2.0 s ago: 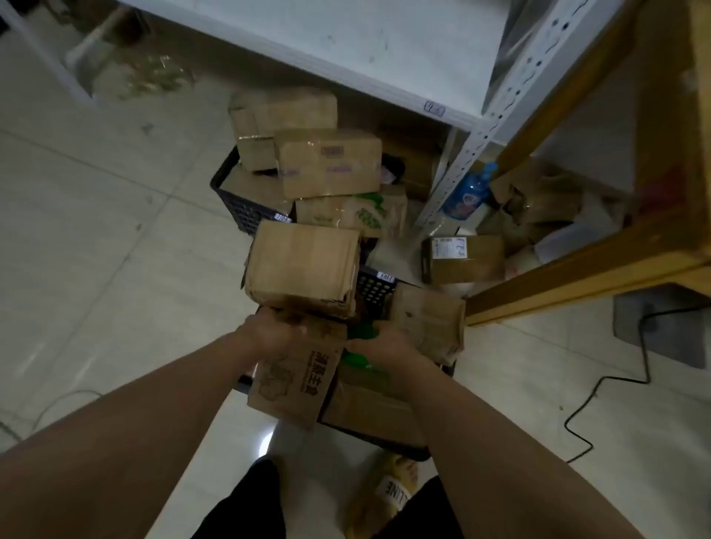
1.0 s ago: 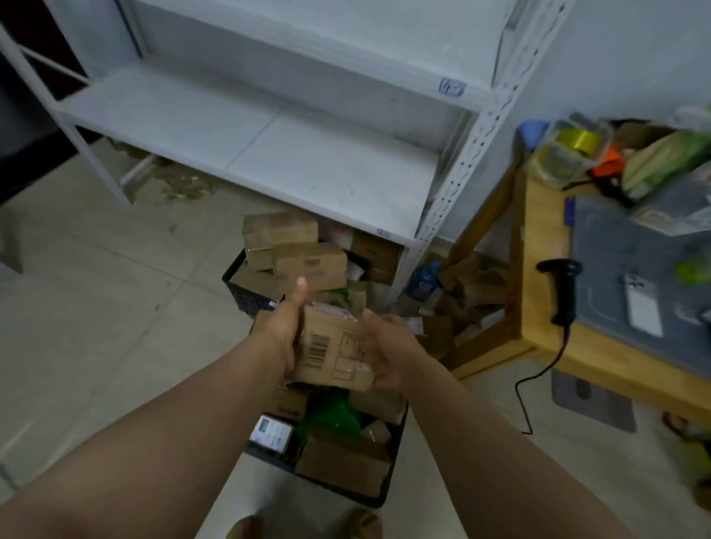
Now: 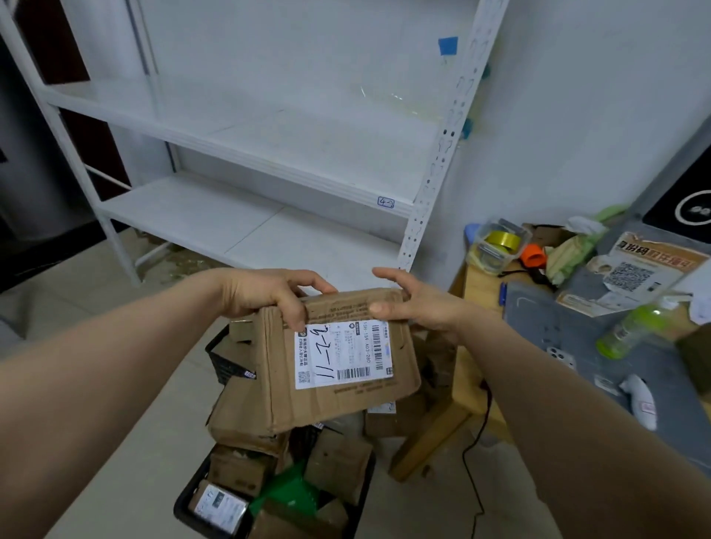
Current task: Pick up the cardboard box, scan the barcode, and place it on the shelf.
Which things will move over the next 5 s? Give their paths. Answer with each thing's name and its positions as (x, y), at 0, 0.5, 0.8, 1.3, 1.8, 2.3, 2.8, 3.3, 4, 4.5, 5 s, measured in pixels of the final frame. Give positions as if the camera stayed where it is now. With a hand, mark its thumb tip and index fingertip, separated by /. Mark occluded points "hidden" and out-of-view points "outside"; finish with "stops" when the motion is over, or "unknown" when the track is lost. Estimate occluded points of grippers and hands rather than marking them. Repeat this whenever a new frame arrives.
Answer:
cardboard box with handwritten 3-2-11 label: (338, 358) (323, 323) (332, 313) (398, 308) (426, 314) (408, 288) (388, 287) (394, 290) (391, 304) (392, 309) (392, 313)
black corded barcode scanner: hidden hidden hidden (490, 361) (483, 365) (491, 292) (476, 284) (486, 288) (493, 331) (490, 339) (491, 353)
left hand: (300, 335)/(332, 306) (300, 302)/(324, 277) (324, 302)/(323, 258) (400, 302)/(372, 263) (431, 310)/(387, 279) (417, 286)/(362, 260) (400, 286)/(345, 260) (407, 292)/(354, 260) (404, 302)/(361, 280) (408, 305)/(354, 285) (403, 312)/(356, 290)
right hand: (365, 311)/(368, 273) (339, 279)/(346, 261) (381, 252)/(387, 253) (475, 318)/(483, 325) (483, 349)/(491, 351) (479, 280)/(473, 283) (453, 272)/(451, 275) (459, 276)/(456, 281) (474, 330)/(483, 329) (474, 334)/(484, 342) (476, 344)/(500, 342)

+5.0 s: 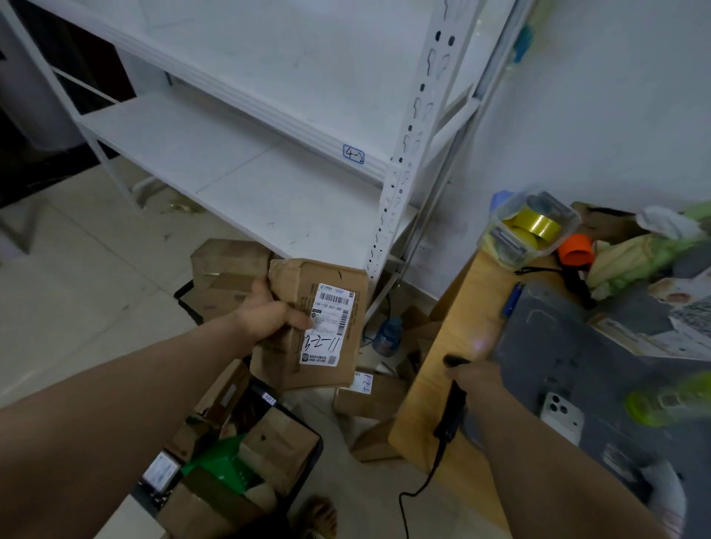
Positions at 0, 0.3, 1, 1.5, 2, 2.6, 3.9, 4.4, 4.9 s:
cardboard box with handwritten 3-2-11 label: (313, 325) (287, 331) outside outside outside outside outside hidden outside
black corded barcode scanner: (455, 395) (454, 395) (441, 391) stops
left hand: (318, 331)/(278, 281) (283, 339)/(250, 281) outside outside outside outside outside unknown
right hand: (442, 373)/(481, 372) (442, 382)/(493, 378) outside outside outside outside outside unknown

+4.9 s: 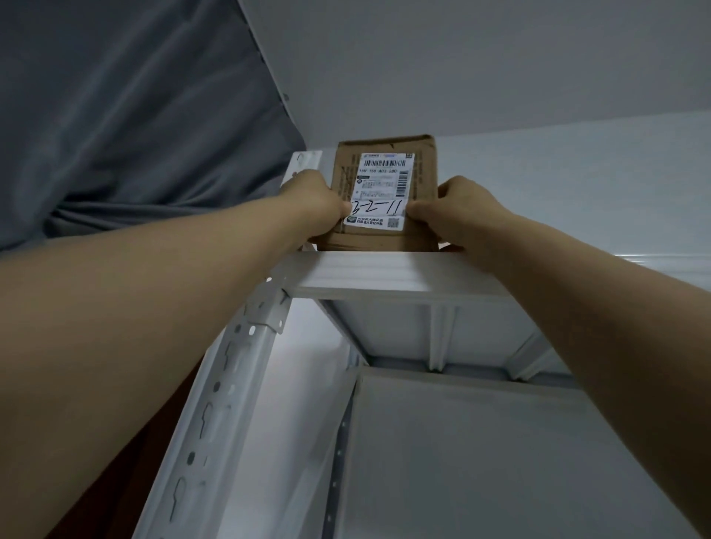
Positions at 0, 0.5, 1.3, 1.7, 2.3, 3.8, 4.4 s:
cardboard box with handwritten 3-2-11 label: (382, 194) (366, 199) (355, 191) hidden hidden hidden hidden
left hand: (350, 202)/(337, 203) (322, 209)/(320, 204) (443, 242)/(433, 227) outside unknown
right hand: (407, 208)/(418, 208) (389, 222)/(415, 217) (485, 188)/(501, 200) outside unknown

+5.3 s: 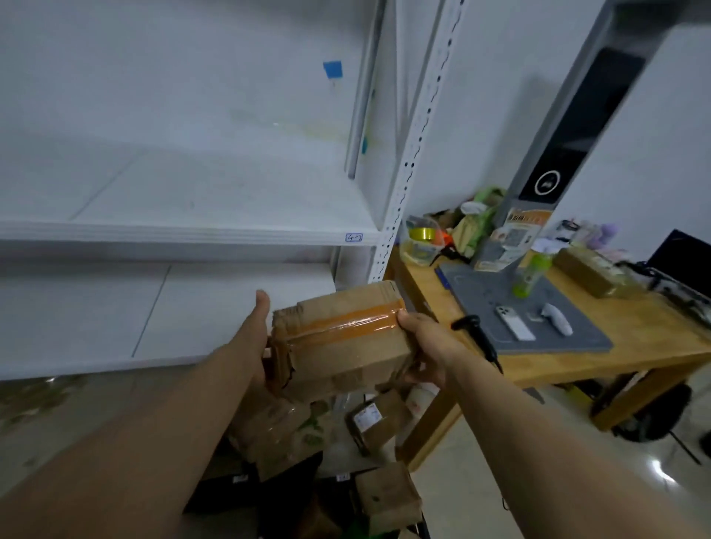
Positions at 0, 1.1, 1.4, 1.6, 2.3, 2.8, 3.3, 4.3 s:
black corded barcode scanner: (478, 336) (478, 336) (478, 336) (478, 336) (478, 336) (478, 336) (480, 331) (511, 324)
worn cardboard box with orange tape and 150 label: (341, 339) (415, 286) (409, 305) (407, 331) (470, 282) (470, 310) (431, 329) (399, 330)
left hand: (266, 282)/(300, 334) (377, 293)/(356, 288) (401, 309)/(339, 265) (405, 316)/(352, 249) (456, 268)/(417, 279) (484, 318)/(434, 301) (463, 331)/(412, 314) (443, 334)/(374, 316)
right hand: (403, 316)/(399, 323) (480, 293)/(459, 254) (455, 311)/(444, 274) (451, 299)/(444, 255) (485, 278)/(475, 276) (498, 297)/(479, 306) (486, 335)/(489, 332) (499, 324)/(492, 322)

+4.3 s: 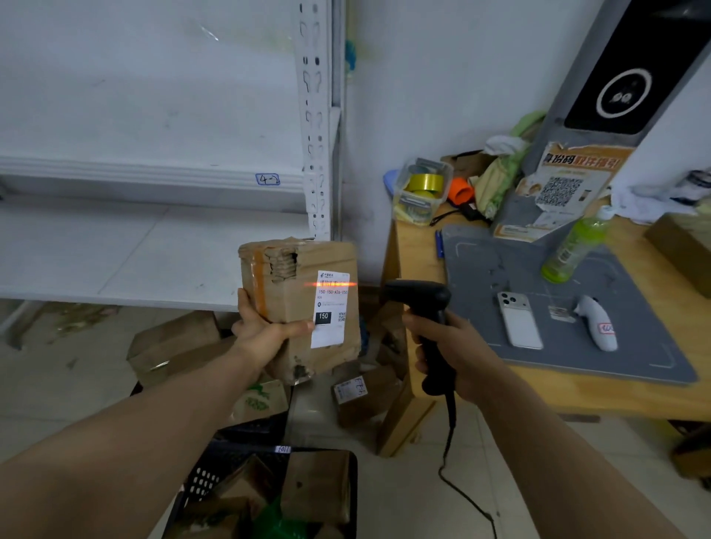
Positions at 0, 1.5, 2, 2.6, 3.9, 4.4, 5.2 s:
black corded barcode scanner: (429, 328) (433, 337) (439, 342) (421, 352) hidden hidden hidden
worn cardboard box with orange tape and 150 label: (301, 308) (333, 328) (327, 338) (184, 336) hidden outside outside
left hand: (319, 325)/(252, 286) (338, 349)/(284, 304) (334, 359)/(282, 313) (222, 345)/(170, 304) unknown
right hand: (402, 325)/(404, 318) (428, 355)/(433, 342) (429, 352)/(452, 344) (282, 289)/(294, 306) outside outside outside

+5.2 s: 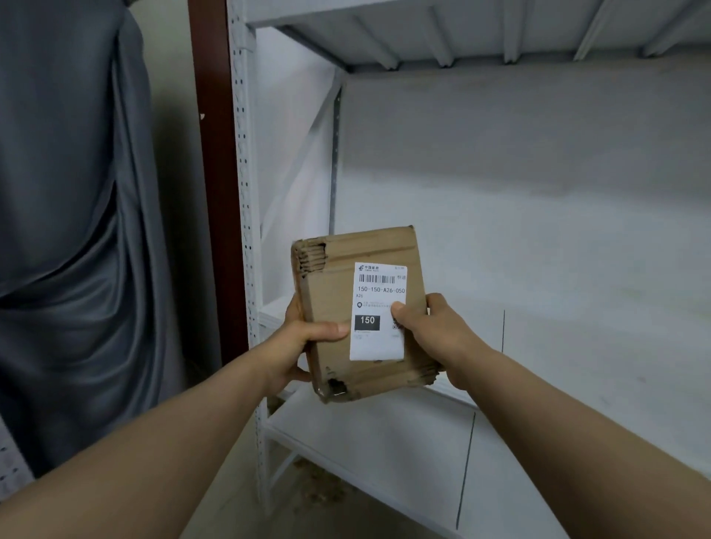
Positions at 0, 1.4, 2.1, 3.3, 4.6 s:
worn cardboard box with orange tape and 150 label: (363, 312) (377, 221) (295, 257) (321, 280) hidden
left hand: (350, 334)/(327, 293) (352, 236)/(344, 217) (278, 277)/(278, 274) (439, 383)/(428, 373) outside
right hand: (395, 299)/(410, 301) (388, 230)/(406, 219) (305, 281)/(327, 270) (435, 382)/(457, 370) outside

